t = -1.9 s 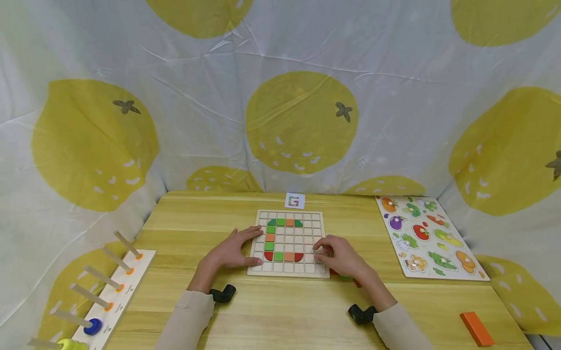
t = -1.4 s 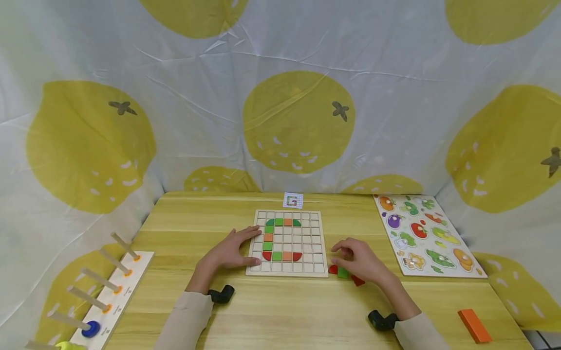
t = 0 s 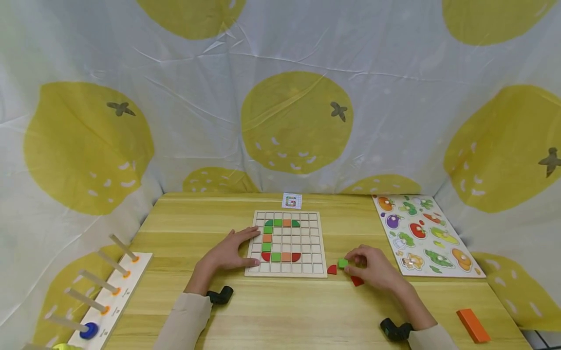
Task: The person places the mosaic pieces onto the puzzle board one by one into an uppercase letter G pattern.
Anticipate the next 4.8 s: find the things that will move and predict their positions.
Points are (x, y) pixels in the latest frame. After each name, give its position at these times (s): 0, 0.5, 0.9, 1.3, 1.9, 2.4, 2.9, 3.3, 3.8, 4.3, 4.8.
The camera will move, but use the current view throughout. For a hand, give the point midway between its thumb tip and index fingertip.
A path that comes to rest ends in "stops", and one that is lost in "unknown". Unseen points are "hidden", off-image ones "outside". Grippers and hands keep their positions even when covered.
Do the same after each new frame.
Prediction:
green square mosaic tile: (343, 263) (337, 251) (322, 245) (306, 243) (296, 246) stops
right hand: (340, 266) (333, 254) (318, 249) (303, 247) (292, 249) (292, 249) (294, 248) (307, 248) (323, 254) (327, 271) (330, 270)

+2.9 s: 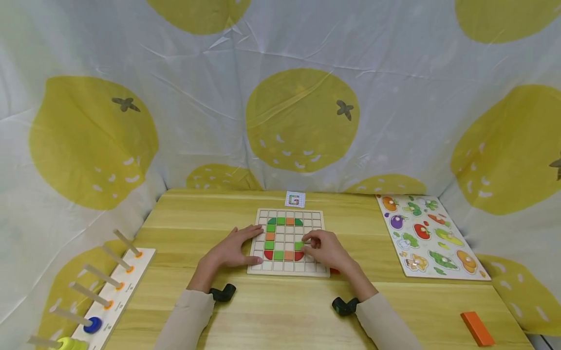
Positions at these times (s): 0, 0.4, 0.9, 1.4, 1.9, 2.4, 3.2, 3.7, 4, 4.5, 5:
red quarter-circle mosaic tile: (335, 271) (335, 271) (335, 271) (335, 269) (340, 266) (337, 264) (323, 244) (309, 238) (302, 235) stops
right hand: (297, 247) (310, 248) (327, 254) (330, 271) (333, 269) (331, 267) (316, 247) (302, 241) (296, 239) stops

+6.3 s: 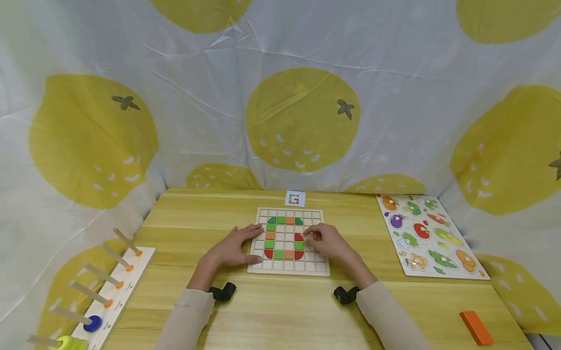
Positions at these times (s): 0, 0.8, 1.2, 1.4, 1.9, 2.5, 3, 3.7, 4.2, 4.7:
red quarter-circle mosaic tile: (359, 280) (359, 280) (359, 280) (359, 280) (355, 266) (353, 262) (347, 256) (319, 237) (296, 235) hidden
right hand: (299, 240) (331, 249) (345, 263) (354, 276) (353, 269) (352, 267) (346, 259) (316, 240) (293, 238) unknown

